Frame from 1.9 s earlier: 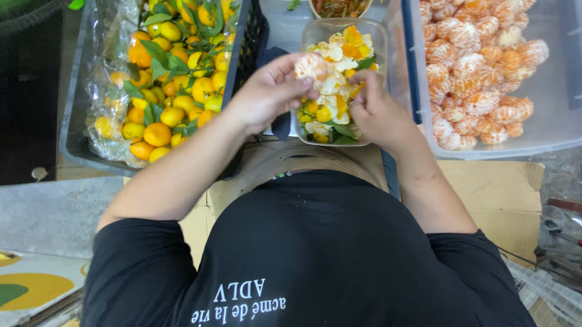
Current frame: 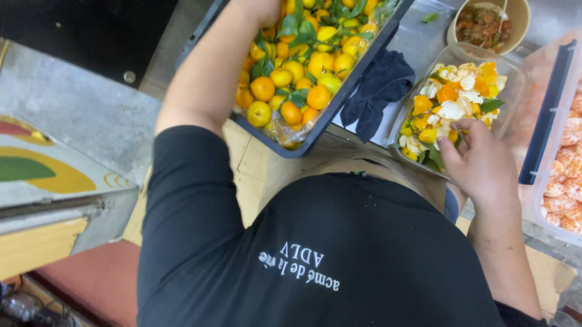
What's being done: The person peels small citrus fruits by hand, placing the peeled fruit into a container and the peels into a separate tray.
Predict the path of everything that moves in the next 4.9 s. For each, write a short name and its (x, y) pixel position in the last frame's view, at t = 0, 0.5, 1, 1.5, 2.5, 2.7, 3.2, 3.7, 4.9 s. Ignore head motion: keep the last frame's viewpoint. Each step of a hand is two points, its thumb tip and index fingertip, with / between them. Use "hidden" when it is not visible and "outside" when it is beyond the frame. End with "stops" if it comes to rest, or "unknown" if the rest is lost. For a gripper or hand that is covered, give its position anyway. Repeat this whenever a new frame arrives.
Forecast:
small orange mandarin: hidden outside (434, 79) (437, 96) (425, 119) (428, 119) (426, 103) stops
left hand: (274, 17)/(273, 7) outside (418, 78)/(442, 57) (423, 100)/(444, 79) (419, 123)/(433, 100) (417, 124)/(435, 106) (414, 116)/(417, 94) (412, 115)/(427, 97) (412, 106)/(422, 88)
right hand: (443, 145)/(461, 132) (472, 141)/(474, 120) (449, 130)/(466, 86) (448, 122)/(458, 92) (456, 129)/(448, 99) (465, 118)/(460, 94) (441, 120)/(454, 88) (464, 115)/(458, 98) (456, 117)/(447, 95)

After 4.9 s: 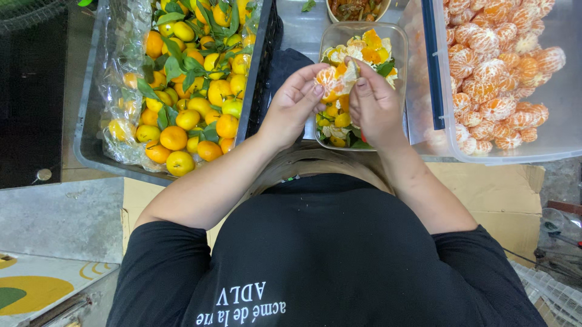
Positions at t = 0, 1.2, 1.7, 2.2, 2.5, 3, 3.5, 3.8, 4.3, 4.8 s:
small orange mandarin: (328, 83) (327, 91) (327, 96) (325, 94) (323, 88) (325, 91) (325, 90) (325, 89) (328, 90) (311, 73)
small red-handled knife: (363, 136) hidden hidden hidden hidden hidden hidden hidden hidden (388, 103)
left hand: (319, 87)/(323, 66) (329, 96)/(336, 78) (336, 118)/(337, 82) (336, 112)/(333, 77) (331, 104)/(330, 70) (328, 106)/(331, 74) (330, 108)/(330, 75) (327, 101)/(331, 72) (324, 100)/(331, 74) (309, 88)/(313, 63)
right hand: (360, 83)/(346, 65) (355, 100)/(337, 85) (361, 108)/(355, 76) (346, 112)/(335, 84) (350, 100)/(343, 83) (358, 102)/(354, 68) (347, 105)/(335, 78) (354, 89)/(346, 69) (354, 89)/(340, 72) (386, 79)/(373, 59)

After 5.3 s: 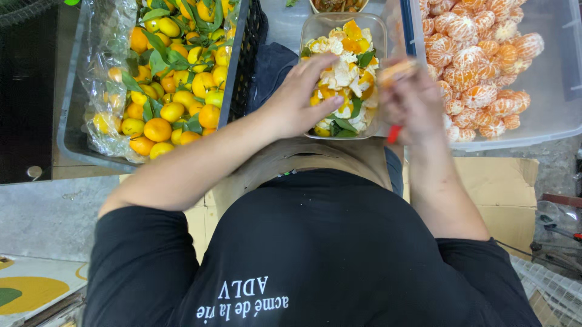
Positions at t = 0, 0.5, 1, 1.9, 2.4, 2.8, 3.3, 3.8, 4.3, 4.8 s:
small orange mandarin: (397, 73) (531, 25) hidden hidden hidden hidden hidden hidden hidden hidden
large yellow mandarin: hidden hidden hidden hidden outside outside (270, 50) (281, 48) (294, 56) (295, 63)
small red-handled knife: (395, 130) (463, 120) (433, 62) hidden hidden (334, 104) (290, 73) (296, 64) (302, 57) (308, 50)
left hand: (340, 101)/(342, 61) (347, 127)/(361, 102) outside outside outside outside (240, 17)/(283, 25) (259, 22)/(288, 25) (284, 19)/(306, 50) (285, 23)/(311, 57)
right hand: (400, 75)/(396, 60) (482, 60)/(520, 28) (418, 43)/(448, 6) (393, 67)/(402, 27) (359, 74)/(359, 40) (323, 71)/(307, 62) (298, 81)/(280, 31) (298, 60)/(289, 35) (315, 55)/(309, 39) (325, 82)/(312, 54)

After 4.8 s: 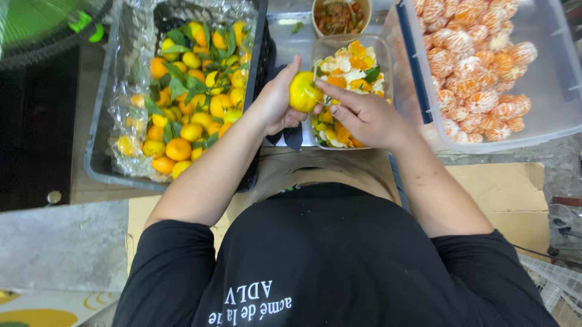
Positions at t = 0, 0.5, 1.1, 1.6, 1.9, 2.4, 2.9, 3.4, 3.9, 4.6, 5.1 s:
large yellow mandarin: (306, 92) (307, 96) (313, 109) (325, 88) (324, 93) (321, 117) (319, 82) (319, 84) (319, 84) (307, 81) (321, 90)
small red-handled knife: (317, 80) (320, 86) hidden hidden hidden hidden (329, 95) (333, 86) hidden hidden hidden
left hand: (295, 56)/(320, 85) (299, 59)/(320, 92) (308, 75)/(333, 105) (308, 84)/(321, 66) (313, 92)/(321, 73) (309, 100)/(330, 96) (313, 96)/(309, 60) (321, 105)/(309, 61) (310, 91)/(322, 67) (288, 79)/(309, 60) (316, 97)/(322, 66)
right hand: (334, 109)/(321, 83) (331, 111)/(318, 85) (363, 62)/(357, 51) (351, 98)/(352, 63) (340, 96)/(333, 70) (363, 81)/(360, 68) (339, 104)/(345, 63) (337, 92)/(337, 61) (356, 81)/(349, 66) (380, 81)/(378, 67) (346, 96)/(335, 69)

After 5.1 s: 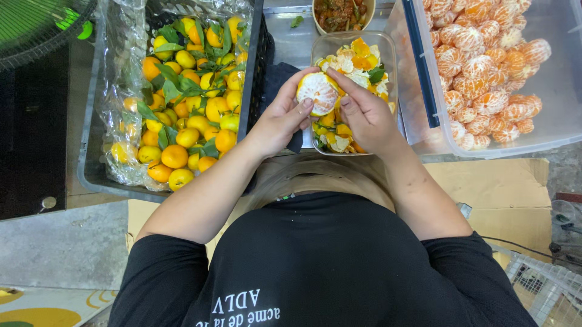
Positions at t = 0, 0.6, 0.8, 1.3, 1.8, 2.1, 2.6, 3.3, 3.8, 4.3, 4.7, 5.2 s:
large yellow mandarin: (317, 94) (313, 103) (311, 88) (301, 89) (305, 90) (310, 104) (310, 100) (294, 78) (298, 87) (300, 83) (306, 87) (303, 96)
small red-handled knife: hidden (367, 144) (356, 134) (321, 107) hidden hidden hidden hidden (317, 101) (329, 116) (338, 127) (347, 140)
left hand: (312, 101)/(318, 69) (311, 100)/(319, 87) (297, 84)/(320, 77) (295, 89)/(301, 68) (306, 91)/(302, 72) (302, 94)/(321, 88) (314, 106)/(317, 79) (295, 87)/(291, 57) (306, 100)/(297, 68) (301, 93)/(292, 64) (304, 99)/(302, 62) (302, 92)/(312, 82)
right hand: (343, 99)/(332, 72) (360, 95)/(347, 84) (369, 80)/(364, 61) (326, 110)/(316, 78) (330, 99)/(321, 80) (346, 91)/(336, 73) (339, 102)/(326, 77) (351, 101)/(347, 68) (325, 108)/(314, 69) (325, 83)/(320, 55) (332, 88)/(319, 63) (342, 84)/(328, 75)

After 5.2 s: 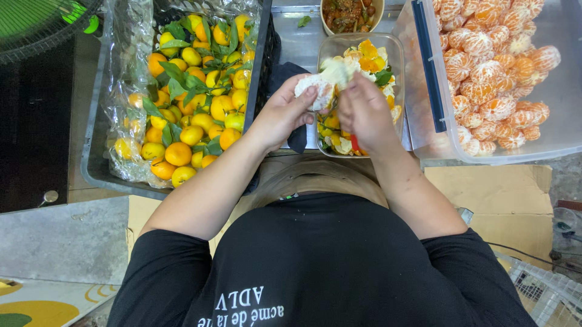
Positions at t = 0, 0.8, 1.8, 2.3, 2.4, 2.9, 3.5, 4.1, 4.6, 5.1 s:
large yellow mandarin: (314, 93) (321, 83) (321, 96) (463, 12) (443, 18) stops
yellow-green mandarin with leaves: (169, 44) (169, 44) (169, 44) (169, 44) (169, 44) hidden hidden (158, 23) (189, 82) (279, 107)
small red-handled knife: (355, 139) hidden hidden hidden hidden hidden (409, 152) (384, 153) (364, 152) (337, 151)
left hand: (312, 89)/(321, 80) (309, 86)/(321, 74) (313, 116)/(322, 84) (445, 8)/outside outside (194, 23)/(195, 13) (193, 35)/(175, 20) (188, 41)/outside (215, 76)/(208, 44) (263, 73)/(304, 72)
right hand: (352, 83)/(338, 73) (352, 95)/(347, 59) (353, 109)/(350, 78) (400, 148)/(397, 110) (400, 150)/(398, 111) (385, 154)/(387, 118) (392, 150)/(390, 119) (365, 153)/(363, 118) (340, 132)/(322, 109) (319, 154)/(326, 89)

